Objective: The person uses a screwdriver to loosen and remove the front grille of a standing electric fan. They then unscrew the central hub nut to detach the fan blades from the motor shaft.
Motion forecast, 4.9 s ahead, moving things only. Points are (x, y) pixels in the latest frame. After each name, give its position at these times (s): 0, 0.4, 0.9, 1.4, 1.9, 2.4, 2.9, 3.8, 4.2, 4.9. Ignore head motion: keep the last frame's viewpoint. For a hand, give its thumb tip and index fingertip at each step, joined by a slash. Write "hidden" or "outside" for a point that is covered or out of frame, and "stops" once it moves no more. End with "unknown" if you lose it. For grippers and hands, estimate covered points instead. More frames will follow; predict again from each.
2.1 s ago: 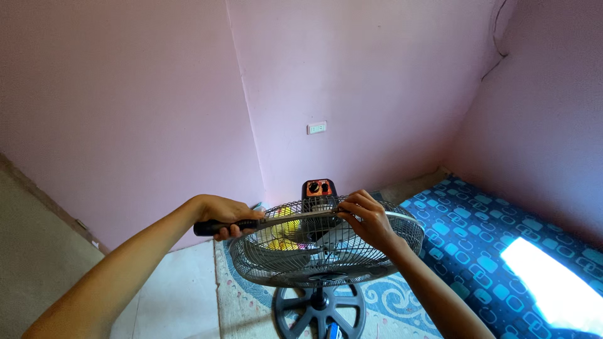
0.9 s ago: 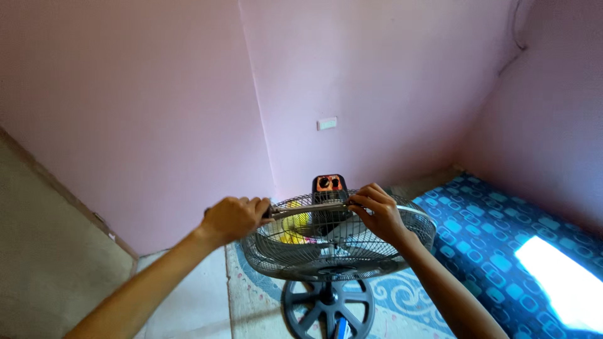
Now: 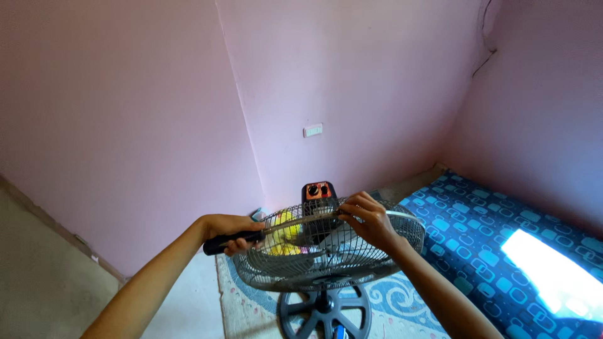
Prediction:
left hand: (265, 224)/(255, 247) (260, 219)/(253, 230) (260, 225)/(252, 222) (260, 251)/(255, 247) (246, 242)/(253, 222) (256, 229)/(257, 210) (265, 233)/(245, 219) (251, 245)/(252, 229) (254, 231)/(251, 213) (260, 221)/(248, 241)

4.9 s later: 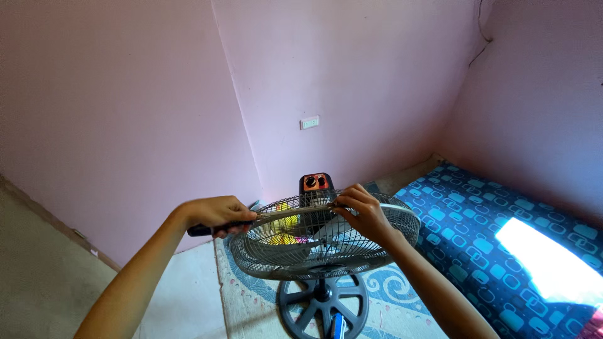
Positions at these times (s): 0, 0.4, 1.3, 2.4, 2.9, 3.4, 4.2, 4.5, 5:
left hand: (254, 213)/(243, 233) (255, 214)/(248, 227) (255, 226)/(251, 210) (250, 221)/(242, 210) (253, 226)/(248, 215) (249, 205)/(245, 218) (245, 221)/(242, 205) (257, 231)/(241, 218) (245, 245)/(250, 227)

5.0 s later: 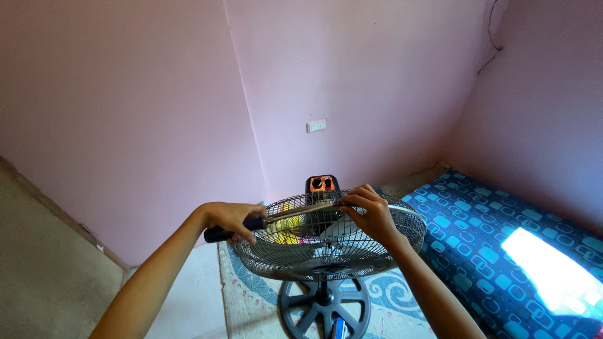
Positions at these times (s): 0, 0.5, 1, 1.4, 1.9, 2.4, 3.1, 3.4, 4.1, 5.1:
screwdriver with dark blue handle: (271, 219) (271, 207) (272, 222) (269, 212) (270, 208) stops
left hand: (254, 242)/(259, 225) (253, 210)/(252, 198) (264, 227)/(256, 237) (254, 230)/(252, 211) (258, 216)/(254, 203) (258, 216)/(252, 204) (258, 222)/(255, 201) (255, 218)/(253, 207) (254, 225)/(251, 202) (251, 222)/(246, 211)
right hand: (341, 209)/(343, 201) (341, 209)/(344, 202) (341, 210)/(342, 203) (342, 209)/(342, 202) (344, 207)/(357, 185) (355, 200)/(355, 195) stops

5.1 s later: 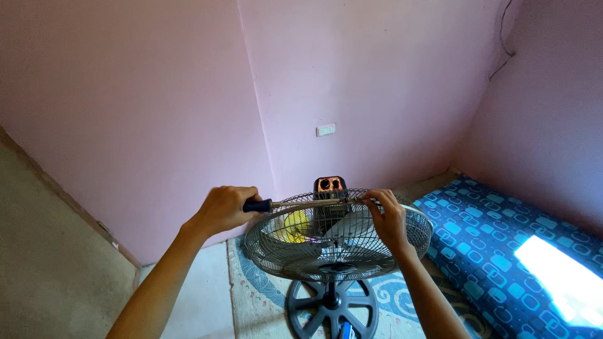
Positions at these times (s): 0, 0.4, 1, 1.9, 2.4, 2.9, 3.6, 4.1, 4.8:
left hand: (260, 217)/(255, 207) (263, 215)/(261, 216) (262, 212)/(259, 200) (263, 207)/(261, 214) (260, 218)/(256, 206) (262, 225)/(255, 210) (267, 226)/(262, 220) (261, 214)/(260, 202) (262, 218)/(259, 209)

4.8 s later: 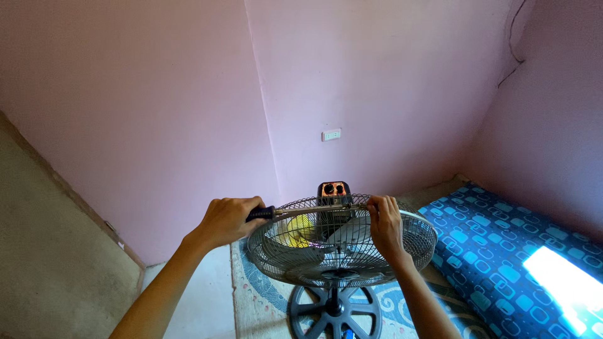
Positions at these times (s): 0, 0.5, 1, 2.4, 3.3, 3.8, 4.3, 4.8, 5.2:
left hand: (264, 224)/(261, 214) (268, 235)/(265, 223) (267, 222)/(264, 204) (260, 219)/(262, 205) (257, 230)/(259, 219) (260, 242)/(264, 223) (266, 235)/(267, 231) (266, 228)/(267, 215) (264, 231)/(268, 217)

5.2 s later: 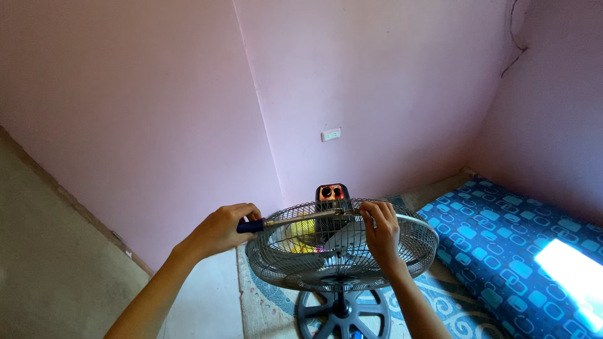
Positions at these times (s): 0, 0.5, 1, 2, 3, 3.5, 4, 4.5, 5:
left hand: (257, 238)/(260, 223) (259, 230)/(263, 234) (256, 228)/(259, 226) (259, 227)/(256, 220) (258, 231)/(259, 213) (261, 247)/(265, 214) (261, 223)/(263, 227) (263, 237)/(261, 227) (266, 233)/(264, 219)
right hand: (362, 209)/(362, 206) (363, 209)/(362, 206) (363, 209)/(362, 207) (363, 210)/(363, 206) (365, 208)/(364, 206) (364, 208)/(364, 207) (365, 208)/(365, 209) (352, 244)/(357, 233) (358, 235)/(357, 226)

